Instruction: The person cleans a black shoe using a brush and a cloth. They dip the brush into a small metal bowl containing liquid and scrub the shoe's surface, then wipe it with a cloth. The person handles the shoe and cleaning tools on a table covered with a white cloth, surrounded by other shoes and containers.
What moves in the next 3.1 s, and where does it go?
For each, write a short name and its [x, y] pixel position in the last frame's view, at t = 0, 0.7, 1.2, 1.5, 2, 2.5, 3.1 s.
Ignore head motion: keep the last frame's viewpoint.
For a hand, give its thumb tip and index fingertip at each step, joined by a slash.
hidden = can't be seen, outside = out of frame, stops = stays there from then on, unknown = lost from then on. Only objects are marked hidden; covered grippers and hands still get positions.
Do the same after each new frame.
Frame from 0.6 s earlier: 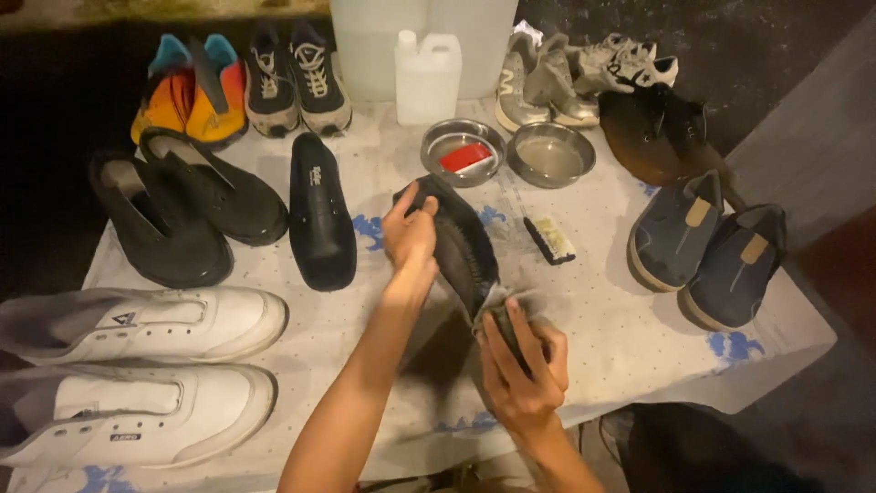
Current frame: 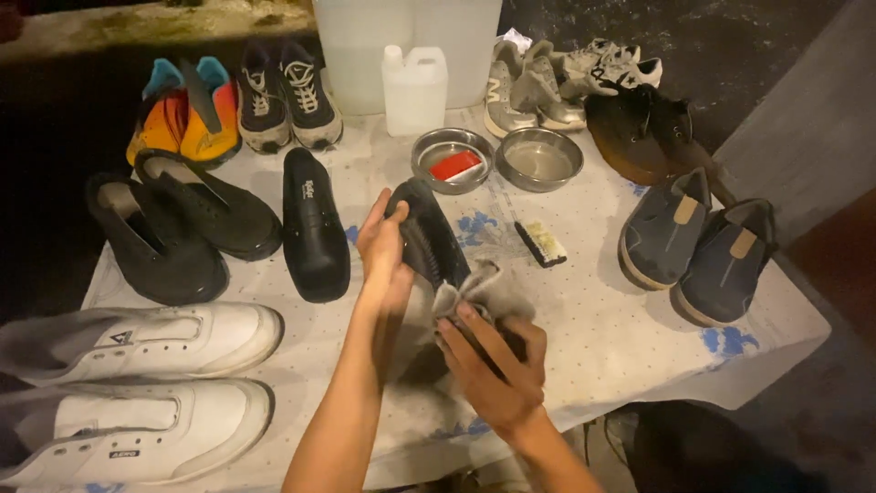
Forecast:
black leather loafer: [438, 257] [430, 276] [443, 267] [430, 275] [454, 249] [452, 248] [449, 257]
grey wiping cloth: [479, 301] [472, 285] [457, 298] [562, 273] [653, 317] [658, 310] [658, 310]
black brush with pale bristles: [541, 244] [541, 244] [541, 244] [541, 244] [541, 244] [541, 244] [582, 228]
left hand: [406, 206]/[387, 191] [417, 219]/[393, 192] [426, 236]/[402, 189] [426, 262]/[404, 200] [452, 275]/[477, 226] [470, 282]/[486, 279] [416, 276]/[429, 275]
right hand: [450, 327]/[454, 325] [455, 300]/[453, 285] [452, 315]/[447, 310] [560, 253]/[562, 251] [569, 281]/[595, 263] [545, 260]/[582, 208] [590, 215]/[592, 197]

